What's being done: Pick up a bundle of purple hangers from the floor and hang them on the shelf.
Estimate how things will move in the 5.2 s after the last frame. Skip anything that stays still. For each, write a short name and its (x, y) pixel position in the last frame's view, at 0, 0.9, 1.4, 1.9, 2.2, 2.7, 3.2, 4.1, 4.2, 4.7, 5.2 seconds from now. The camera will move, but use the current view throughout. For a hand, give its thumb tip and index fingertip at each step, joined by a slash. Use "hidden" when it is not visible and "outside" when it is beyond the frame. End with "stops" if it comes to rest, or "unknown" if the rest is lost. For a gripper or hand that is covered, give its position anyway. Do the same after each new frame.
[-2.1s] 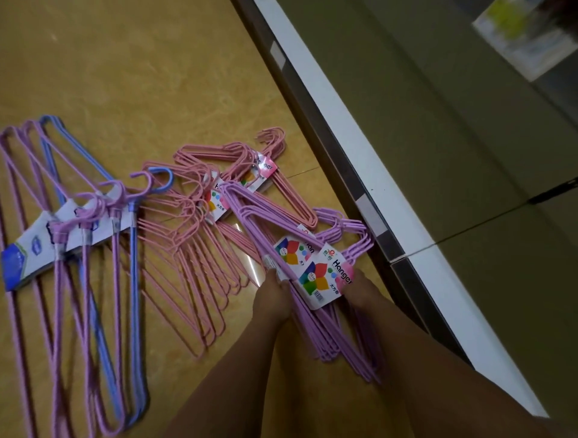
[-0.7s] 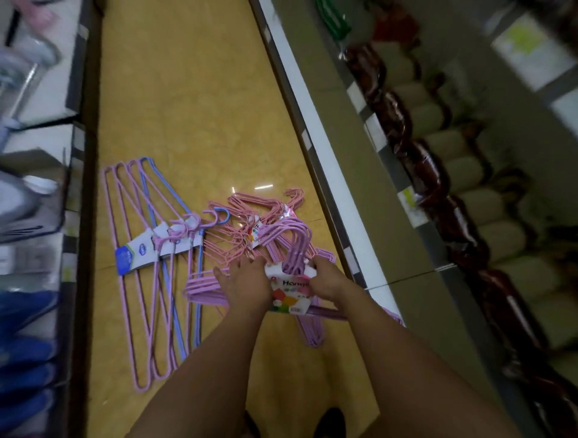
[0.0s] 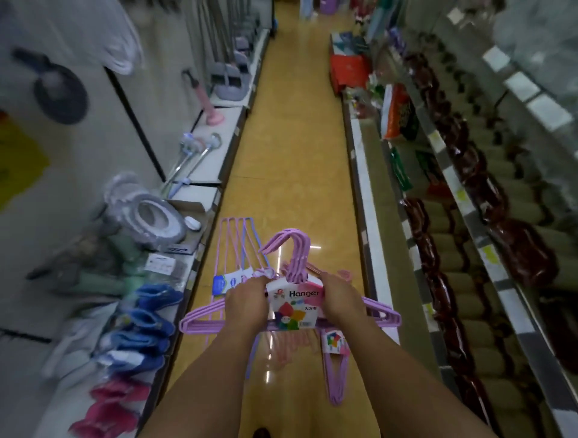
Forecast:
bundle of purple hangers: (295, 303) outside outside hidden hidden hidden hidden hidden hidden hidden hidden
left hand: (261, 294)/(270, 278) outside outside unknown
right hand: (319, 290)/(315, 276) (164, 386)/(154, 379) outside unknown

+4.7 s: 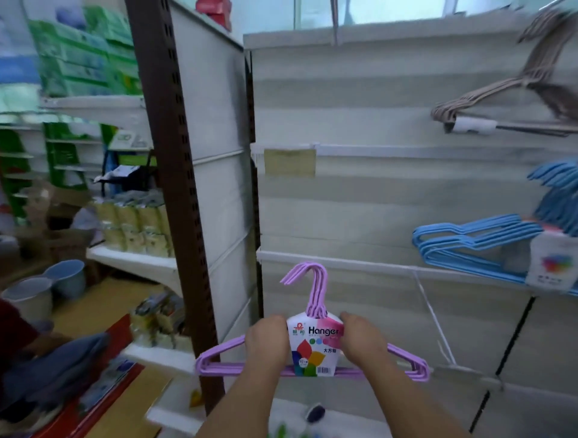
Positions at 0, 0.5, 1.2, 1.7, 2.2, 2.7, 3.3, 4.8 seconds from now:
bundle of purple hangers: (315, 345) (323, 300) (291, 254) (294, 237) (304, 239) (303, 231) (309, 220) (306, 211)
left hand: (286, 330)/(285, 328) (299, 269)/(307, 252) (294, 185)/(288, 185) (294, 170)/(290, 168) (290, 175)/(293, 181) (296, 200)/(293, 195) (303, 195)/(304, 204) (298, 237)/(297, 229)
right hand: (332, 331)/(336, 322) (330, 249)/(330, 262) (300, 208)/(302, 213) (307, 191)/(307, 198) (308, 189)/(309, 204) (310, 206)/(314, 212) (316, 196)/(316, 208) (329, 229)/(340, 228)

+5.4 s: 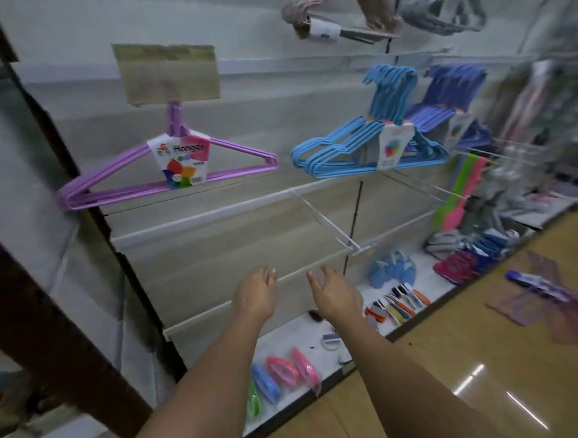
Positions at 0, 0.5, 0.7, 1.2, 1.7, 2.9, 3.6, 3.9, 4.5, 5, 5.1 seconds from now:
left hand: (271, 267)/(267, 272) (416, 308)/(410, 307) (494, 326)/(480, 326) outside outside outside outside outside outside outside outside
right hand: (312, 269)/(322, 267) (471, 328)/(477, 336) (559, 352)/(564, 365) outside outside outside outside outside outside outside outside

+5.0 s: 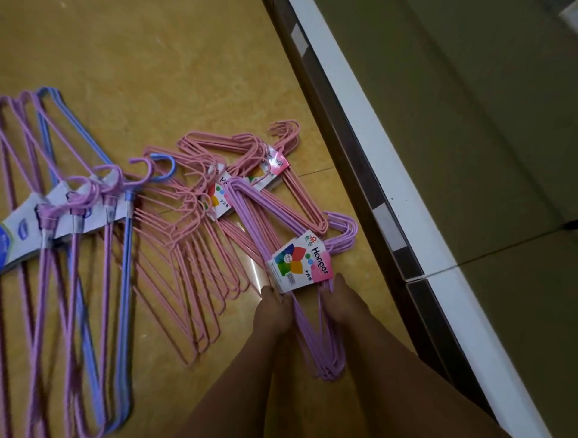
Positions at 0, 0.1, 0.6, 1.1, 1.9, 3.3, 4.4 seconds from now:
bundle of purple hangers: (300, 263) (301, 263) (296, 256) (268, 265) hidden hidden hidden
left hand: (289, 289)/(276, 288) (290, 288)/(277, 290) (282, 281)/(281, 278) (271, 307)/(255, 313) unknown
right hand: (320, 285)/(331, 279) (317, 286)/(325, 280) (317, 284)/(313, 287) (300, 297)/(292, 310) unknown

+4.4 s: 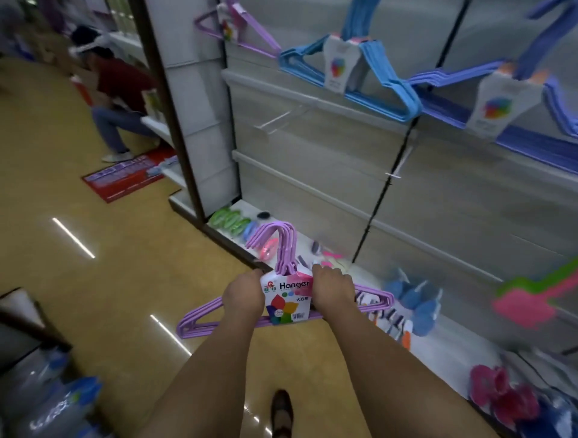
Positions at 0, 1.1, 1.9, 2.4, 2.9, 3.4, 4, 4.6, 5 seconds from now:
bundle of purple hangers: (288, 296) (200, 185) (180, 134) (191, 95) (192, 69) (181, 43) (167, 19) (176, 11) (169, 13)
left hand: (254, 285)/(260, 281) (177, 174)/(181, 175) (163, 122)/(167, 121) (181, 83)/(183, 84) (192, 40)/(199, 36) outside outside outside outside
right hand: (324, 282)/(319, 267) (221, 171)/(223, 169) (201, 127)/(204, 128) (201, 78)/(203, 81) (194, 37)/(200, 46) (187, 13)/(191, 17) outside outside outside

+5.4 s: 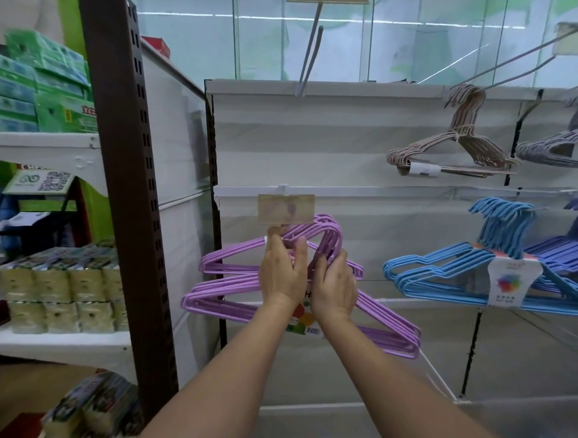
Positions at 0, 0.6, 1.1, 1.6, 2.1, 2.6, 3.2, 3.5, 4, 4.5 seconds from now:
bundle of purple hangers: (304, 307) (298, 280) (286, 290) (293, 281) (290, 270) (293, 265) (291, 271) (285, 263) stops
left hand: (301, 232)/(293, 234) (270, 228)/(277, 225) (273, 218)/(262, 212) (268, 223)/(269, 227) (274, 231)/(273, 243) (282, 237)/(276, 244) (281, 243)/(266, 236) (278, 275)/(261, 261) (315, 365)/(298, 360) outside
right hand: (323, 251)/(327, 257) (312, 219)/(320, 229) (289, 229)/(297, 238) (291, 225)/(289, 238) (294, 226)/(290, 238) (302, 237)/(301, 236) (300, 250)/(311, 242) (314, 274)/(327, 261) (372, 384)/(385, 374) outside

